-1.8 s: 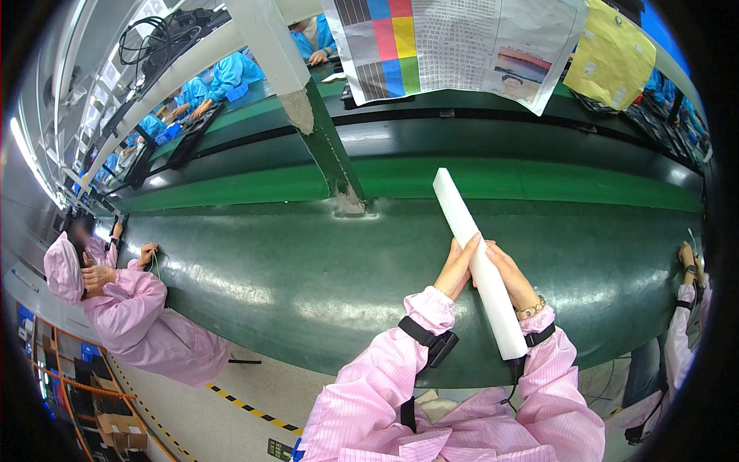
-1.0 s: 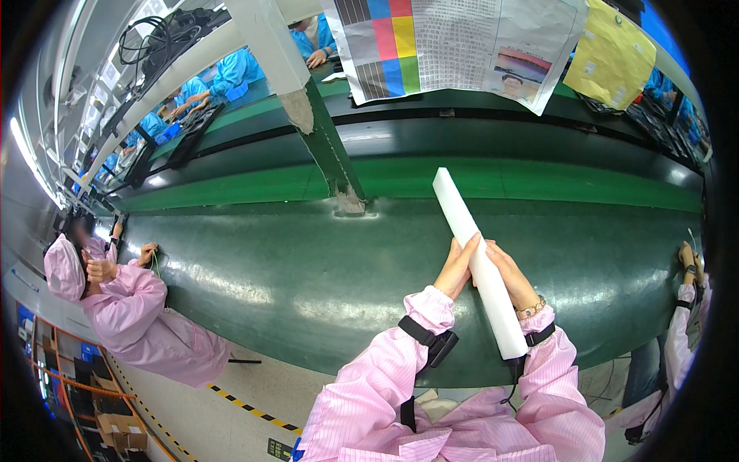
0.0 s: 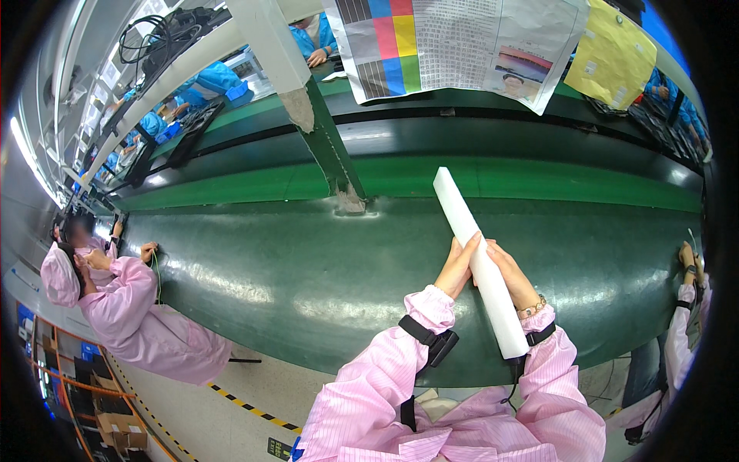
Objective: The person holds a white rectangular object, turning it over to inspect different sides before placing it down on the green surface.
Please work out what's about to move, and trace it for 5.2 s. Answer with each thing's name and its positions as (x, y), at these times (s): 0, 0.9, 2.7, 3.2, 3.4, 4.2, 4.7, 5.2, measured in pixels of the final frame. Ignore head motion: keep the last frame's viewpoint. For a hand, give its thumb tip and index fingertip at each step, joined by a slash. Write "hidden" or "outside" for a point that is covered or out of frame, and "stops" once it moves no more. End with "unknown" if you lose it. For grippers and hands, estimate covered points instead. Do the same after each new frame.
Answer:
long white foam strip: (482, 261) (481, 262) (481, 262) (481, 262) (481, 262) (453, 249) (459, 240) (463, 235)
left hand: (474, 234)/(475, 234) (475, 235)/(475, 235) (474, 235)/(476, 235) (474, 233)/(476, 233) (475, 233)/(477, 234) (431, 222)/(443, 221) (446, 225)/(443, 216) (451, 228)/(445, 208)

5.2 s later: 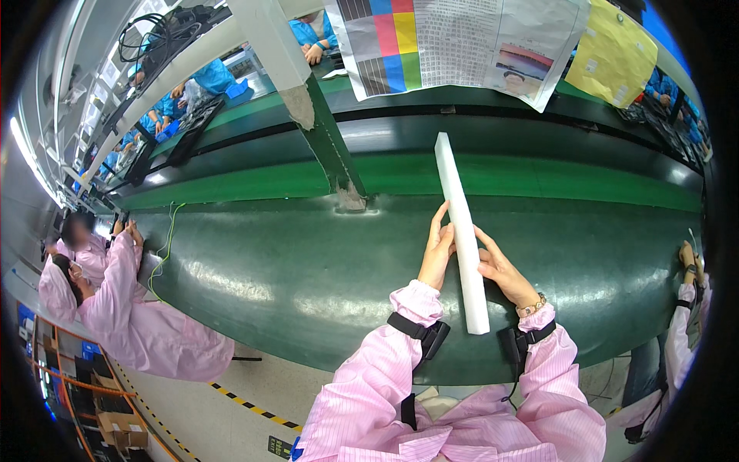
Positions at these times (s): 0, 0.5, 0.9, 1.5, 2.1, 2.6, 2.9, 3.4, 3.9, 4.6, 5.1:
left hand: (451, 225)/(445, 205) (477, 241)/(457, 205) (475, 237)/(456, 205) (475, 237)/(456, 205) (472, 235)/(457, 206) (472, 234)/(464, 207) stops

